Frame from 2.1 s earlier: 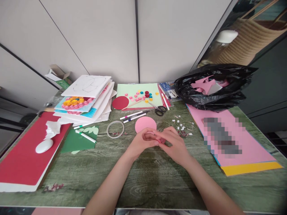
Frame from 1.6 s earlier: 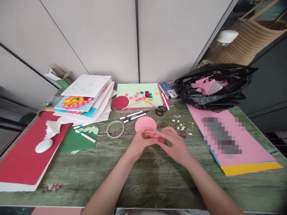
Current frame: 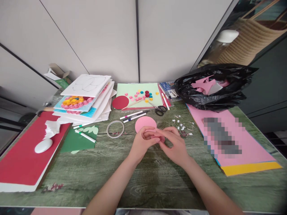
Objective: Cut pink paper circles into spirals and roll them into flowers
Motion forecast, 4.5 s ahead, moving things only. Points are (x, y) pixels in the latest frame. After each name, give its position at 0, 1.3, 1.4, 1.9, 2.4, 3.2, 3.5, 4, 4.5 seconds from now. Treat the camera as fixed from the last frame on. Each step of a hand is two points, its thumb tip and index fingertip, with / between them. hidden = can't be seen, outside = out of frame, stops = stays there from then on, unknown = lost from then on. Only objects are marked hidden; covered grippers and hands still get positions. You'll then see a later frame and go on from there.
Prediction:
left hand: (160, 140)/(156, 130) (159, 140)/(157, 128) (159, 141)/(157, 130) (159, 139)/(157, 131) (162, 145)/(160, 136) (159, 140)/(159, 131) (160, 142)/(159, 132) (159, 141)/(158, 130) (159, 146)/(158, 132)

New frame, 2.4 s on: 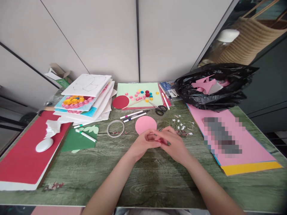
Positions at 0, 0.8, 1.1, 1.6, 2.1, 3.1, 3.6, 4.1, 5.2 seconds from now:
left hand: (162, 145)/(160, 136) (159, 140)/(158, 130) (160, 142)/(159, 132) (159, 140)/(158, 130) (159, 146)/(158, 132) (158, 143)/(157, 131) (159, 146)/(158, 133) (161, 141)/(158, 130) (159, 140)/(157, 130)

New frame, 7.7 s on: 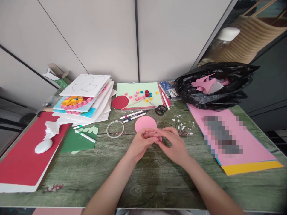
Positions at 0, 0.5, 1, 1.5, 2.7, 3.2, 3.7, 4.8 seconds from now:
rolled pink paper flower: (159, 139) (157, 136) (156, 136) (156, 136) (159, 139) (158, 139) (153, 136) (167, 146)
left hand: (158, 139)/(156, 132) (155, 137)/(152, 129) (155, 137)/(152, 130) (155, 137)/(152, 130) (158, 141)/(154, 133) (158, 141)/(155, 132) (156, 138)/(152, 132) (167, 149)/(170, 141)
right hand: (160, 139)/(154, 130) (160, 137)/(159, 125) (160, 137)/(157, 132) (160, 137)/(157, 135) (161, 135)/(160, 137) (214, 85)/(211, 84) (174, 125)/(170, 120) (171, 148)/(170, 147)

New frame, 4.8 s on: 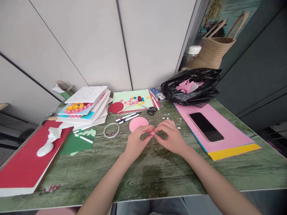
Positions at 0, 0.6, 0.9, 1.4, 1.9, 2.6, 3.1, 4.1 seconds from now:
left hand: (153, 135)/(154, 128) (148, 140)/(152, 133) (148, 140)/(150, 134) (147, 141)/(149, 133) (147, 142)/(144, 133) (147, 142)/(143, 133) (147, 140)/(149, 131) (147, 141)/(150, 132)
right hand: (156, 134)/(155, 134) (154, 139)/(153, 138) stops

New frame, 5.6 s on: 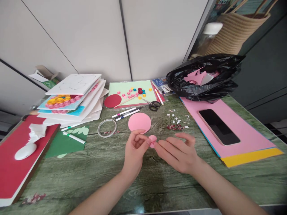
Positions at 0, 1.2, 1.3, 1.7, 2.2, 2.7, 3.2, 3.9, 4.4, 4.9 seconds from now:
left hand: (151, 139)/(145, 132) (151, 139)/(146, 133) (151, 139)/(146, 133) (152, 141)/(147, 134) (151, 143)/(149, 136) (154, 145)/(149, 134) (155, 143)/(149, 133) (155, 142)/(151, 134) (156, 143)/(152, 134) (156, 145)/(156, 151)
right hand: (159, 149)/(156, 148) (159, 144)/(158, 144) (158, 144)/(158, 144) (158, 143)/(158, 144) (158, 143)/(158, 144) (158, 142)/(158, 143) (157, 141)/(159, 138) (155, 140)/(154, 142) (154, 141)/(157, 147) (155, 144)/(158, 150)

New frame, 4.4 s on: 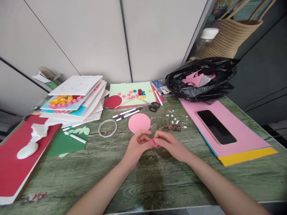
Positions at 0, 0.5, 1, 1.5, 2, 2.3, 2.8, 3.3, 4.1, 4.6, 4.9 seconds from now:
left hand: (155, 142)/(152, 134) (156, 143)/(155, 149) (156, 146)/(154, 153) (153, 145)/(152, 150) (154, 143)/(153, 149) (155, 142)/(154, 146) (157, 144)/(154, 148) (155, 142)/(153, 144) (158, 144)/(155, 148) stops

